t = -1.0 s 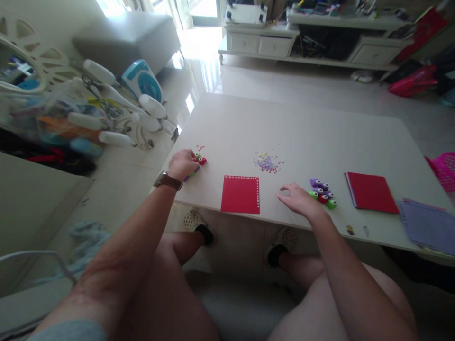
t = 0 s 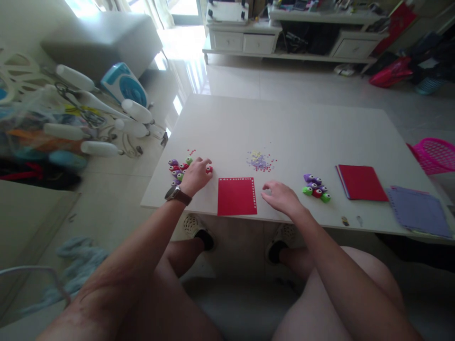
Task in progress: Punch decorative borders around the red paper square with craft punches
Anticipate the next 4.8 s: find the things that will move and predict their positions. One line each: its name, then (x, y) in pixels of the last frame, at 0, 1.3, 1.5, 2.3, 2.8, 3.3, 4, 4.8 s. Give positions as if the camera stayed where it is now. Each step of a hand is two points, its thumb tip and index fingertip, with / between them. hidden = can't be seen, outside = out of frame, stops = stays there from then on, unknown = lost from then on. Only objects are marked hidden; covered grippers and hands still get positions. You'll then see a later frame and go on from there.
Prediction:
red craft punch: (208, 170) (270, 189) (268, 191) (260, 197) (260, 198) (259, 199) (258, 198) (260, 202)
left hand: (210, 173)/(212, 166) (247, 217)/(256, 208) (247, 212)/(252, 211) (245, 204)/(249, 207) (245, 204)/(249, 208) (246, 204)/(249, 208) (246, 204)/(249, 208) (246, 202)/(245, 203)
right hand: (263, 192)/(263, 191) (264, 193)/(263, 188) (265, 195)/(261, 191) (259, 202)/(258, 197) (259, 203)/(257, 198) (260, 203)/(258, 198) (259, 201)/(257, 198) (257, 207)/(258, 202)

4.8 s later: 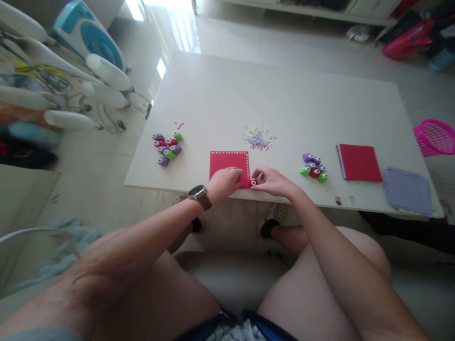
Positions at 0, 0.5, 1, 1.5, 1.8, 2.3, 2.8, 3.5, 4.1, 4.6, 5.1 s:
red craft punch: (255, 182) (252, 182) (252, 182) (252, 182) (253, 181) (254, 180) (261, 174) (263, 172) (258, 168) (259, 161) (259, 165)
left hand: (240, 182)/(239, 183) (242, 182)/(239, 184) (243, 179)/(239, 183) (254, 179)/(240, 183) (255, 180)/(240, 182) (252, 179)/(240, 181) (242, 177)/(239, 181) (243, 181)/(239, 182) (244, 176)/(245, 175) (253, 170)/(249, 170) (192, 121)/(188, 120)
right hand: (252, 187)/(253, 182) (250, 182)/(251, 183) (249, 182)/(250, 182) (248, 183)/(252, 181) (247, 183)/(252, 179) (247, 183)/(251, 180) (260, 179)/(258, 175) (260, 175)/(259, 176) (253, 173)/(253, 174) (246, 165)/(254, 164) (248, 169)/(252, 168)

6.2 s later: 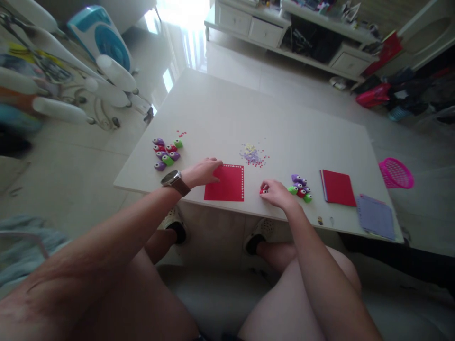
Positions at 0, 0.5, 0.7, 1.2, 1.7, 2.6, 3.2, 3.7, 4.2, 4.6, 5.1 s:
red paper square with punched border: (225, 183) (224, 182) (224, 182) (224, 183) (224, 182) (224, 182) (227, 195) (221, 202) (221, 204) (224, 201) (225, 201)
red craft punch: (264, 189) (262, 185) (265, 183) hidden hidden (290, 183) stops
purple craft punch: (174, 155) (174, 155) (174, 155) (174, 155) (197, 166) (243, 189) (255, 182) (258, 183) (253, 185) stops
right hand: (264, 194)/(261, 192) (262, 188)/(259, 187) (262, 186)/(260, 186) (275, 183)/(281, 182) (265, 183)/(266, 178) (239, 192)/(238, 185) (248, 185)/(254, 180) (252, 186)/(256, 181) (252, 189)/(249, 186) stops

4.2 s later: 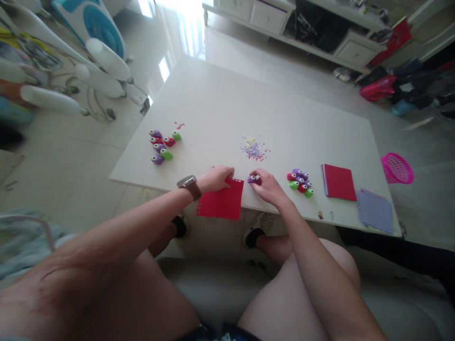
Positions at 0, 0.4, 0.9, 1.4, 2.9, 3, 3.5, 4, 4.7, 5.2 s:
purple craft punch: (254, 179) (253, 179) (253, 180) (252, 180) (252, 180) (252, 179) (252, 180) (247, 182) stops
left hand: (227, 185)/(230, 181) (233, 180)/(235, 181) (233, 180)/(236, 180) (233, 180)/(236, 180) (234, 179)/(237, 180) (234, 179)/(237, 180) (234, 179)/(237, 179) (234, 181)/(237, 181) stops

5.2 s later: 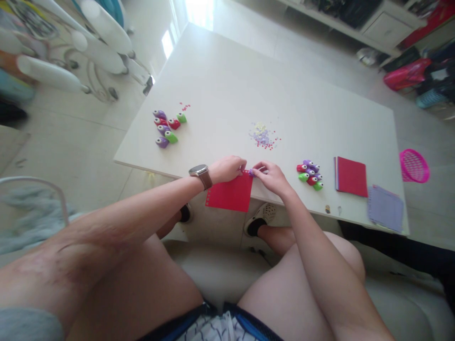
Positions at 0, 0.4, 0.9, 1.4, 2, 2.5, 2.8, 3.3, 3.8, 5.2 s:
red paper square with punched border: (230, 190) (230, 190) (229, 190) (229, 190) (229, 189) (228, 189) (228, 190) (228, 186) (231, 185) (233, 177)
purple craft punch: (252, 172) (252, 172) (251, 172) (252, 172) (274, 166) (271, 169) (274, 167) (278, 167) (291, 174) (299, 173)
tiny red paper cutout: hidden hidden hidden hidden (258, 170) (258, 170) (266, 152) hidden hidden hidden
left hand: (239, 172)/(243, 173) (239, 172)/(242, 173) (239, 172)/(242, 172) (238, 172)/(241, 172) (238, 173)/(240, 173) (238, 172)/(240, 174) (238, 173)/(239, 174) (240, 170)/(242, 173) (243, 183)/(243, 186) (195, 135)/(189, 127)
right hand: (253, 171)/(252, 172) (252, 172)/(252, 172) (250, 173)/(253, 170) (252, 170)/(255, 166) (271, 169)/(268, 165) (268, 174)/(260, 168) (268, 169)/(264, 155) (278, 168)/(269, 166) (290, 171)/(288, 173) (259, 170)/(256, 171)

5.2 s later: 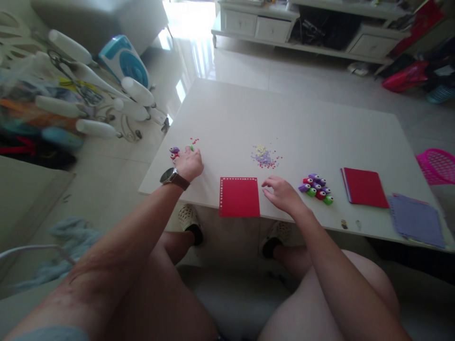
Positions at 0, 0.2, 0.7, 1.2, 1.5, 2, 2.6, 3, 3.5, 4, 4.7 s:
red craft punch: hidden hidden (208, 164) (252, 178) (264, 173) (271, 176) (271, 175) (271, 177) (267, 180) stops
left hand: (203, 163)/(198, 157) (196, 161)/(194, 154) (209, 165)/(209, 162) (254, 184)/(256, 171) (253, 176)/(254, 166) (238, 186)/(241, 177) (237, 191)/(239, 184) (235, 191)/(243, 186) (243, 183)/(245, 186) stops
right hand: (264, 189)/(261, 189) (266, 187)/(264, 188) (266, 188)/(263, 189) (255, 182)/(254, 172) (260, 175)/(263, 171) (267, 178)/(274, 172) (266, 178)/(272, 172) (265, 180)/(268, 173) (264, 183)/(264, 179) stops

